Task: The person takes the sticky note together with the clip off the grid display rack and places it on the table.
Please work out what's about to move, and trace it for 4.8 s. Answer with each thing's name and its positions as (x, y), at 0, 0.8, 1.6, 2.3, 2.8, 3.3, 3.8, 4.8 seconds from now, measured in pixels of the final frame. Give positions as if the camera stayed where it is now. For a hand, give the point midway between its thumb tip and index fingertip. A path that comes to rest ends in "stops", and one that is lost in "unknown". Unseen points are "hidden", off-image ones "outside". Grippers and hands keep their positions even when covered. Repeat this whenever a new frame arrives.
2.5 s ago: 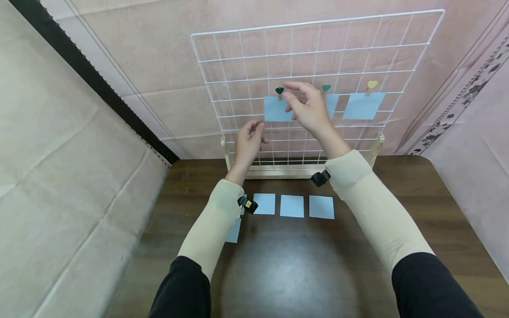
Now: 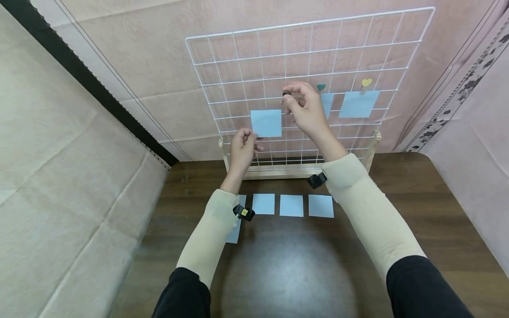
light blue sticky note: (266, 123) (267, 136) (261, 151) (258, 171) (259, 185) (258, 199) (260, 208) (258, 222)
dark green heart clip: (285, 96) (308, 121) (320, 145) (340, 170) (352, 179) (364, 191) (364, 199) (365, 209)
left hand: (254, 134) (252, 145) (249, 162) (247, 182) (248, 195) (247, 208) (248, 217) (246, 228)
right hand: (282, 93) (305, 118) (318, 141) (339, 166) (350, 176) (363, 188) (364, 196) (363, 206)

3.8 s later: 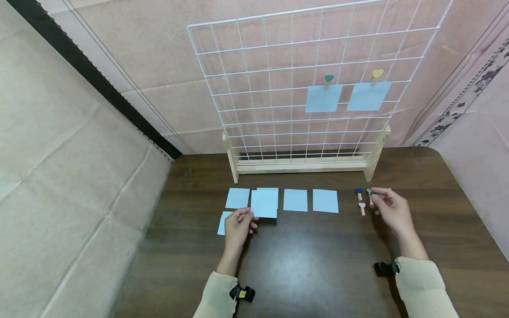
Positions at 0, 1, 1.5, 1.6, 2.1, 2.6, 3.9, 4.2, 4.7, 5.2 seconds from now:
light blue sticky note: (264, 204) (262, 218) (263, 221) (263, 221) (264, 223) (267, 226) stops
dark green heart clip: (371, 196) (372, 206) stops
left hand: (251, 212) (249, 223) (250, 225) (250, 225) (250, 225) (253, 223) (269, 178) (274, 169) (278, 157) (286, 141)
right hand: (371, 192) (369, 202) (369, 202) (369, 202) (370, 203) (375, 197) (353, 159) (347, 149) (344, 133) (343, 113)

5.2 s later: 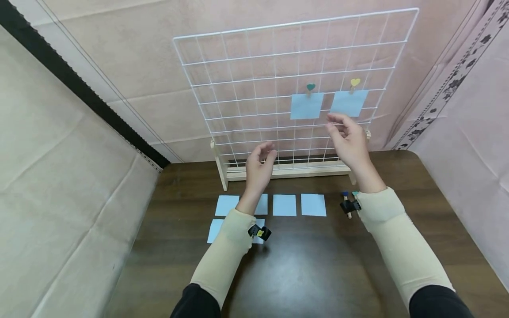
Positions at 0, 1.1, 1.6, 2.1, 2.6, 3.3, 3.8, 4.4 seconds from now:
light blue sticky note: (306, 106) (306, 106) (306, 106) (307, 108) (306, 109) (298, 113) (291, 121) (285, 133)
teal heart clip: (310, 89) (310, 89) (310, 89) (311, 89) (311, 90) (311, 90) (319, 94) (324, 110)
left hand: (273, 146) (286, 123) (285, 115) (292, 112) (291, 111) (283, 117) (276, 124) (270, 137)
right hand: (325, 119) (314, 86) (309, 84) (308, 85) (310, 85) (309, 85) (318, 90) (322, 106)

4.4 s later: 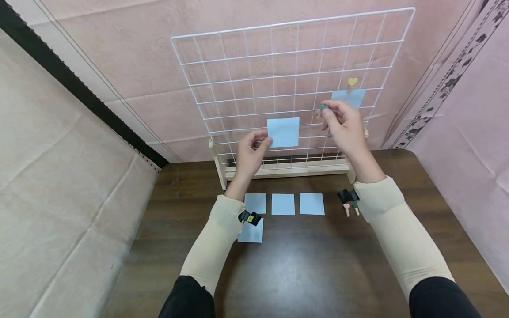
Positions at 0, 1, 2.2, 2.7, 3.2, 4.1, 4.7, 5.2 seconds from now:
light blue sticky note: (283, 133) (282, 163) (279, 191) (282, 201) (282, 209) (282, 223) (283, 229) (282, 227)
teal heart clip: (322, 110) (338, 145) (354, 175) (359, 191) (363, 200) (363, 206) stops
left hand: (269, 136) (268, 166) (266, 194) (270, 203) (269, 210) (271, 221) stops
right hand: (320, 105) (337, 140) (352, 171) (359, 186) (361, 195) (361, 203) stops

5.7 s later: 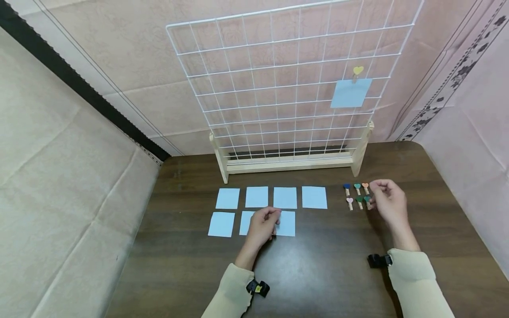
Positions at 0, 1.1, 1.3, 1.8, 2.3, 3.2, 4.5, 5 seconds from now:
left hand: (280, 212) (297, 165) (300, 159) (311, 144) (320, 134) (326, 116) (335, 100) (331, 103)
right hand: (370, 184) (375, 128) (374, 122) (371, 107) (369, 85) (359, 68) (354, 70) (361, 65)

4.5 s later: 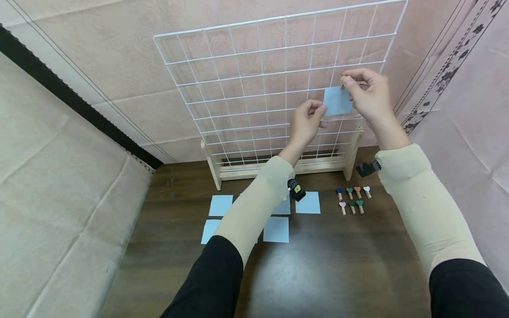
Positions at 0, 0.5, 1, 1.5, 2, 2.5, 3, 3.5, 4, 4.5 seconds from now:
light blue sticky note: (338, 101) (337, 104) (332, 108) (326, 114) (318, 130) (318, 142) (315, 150) (312, 165) (313, 178) (313, 193)
yellow heart clip: (344, 81) (350, 77) (357, 78) (368, 88) (362, 107) (359, 121) (360, 131) (363, 145) (368, 155) (366, 168)
left hand: (324, 106) (320, 109) (315, 114) (309, 120) (302, 133) (302, 144) (300, 154) (298, 167) (300, 180) (300, 194)
right hand: (341, 77) (348, 72) (355, 72) (364, 83) (357, 101) (355, 116) (356, 127) (360, 140) (366, 152) (363, 165)

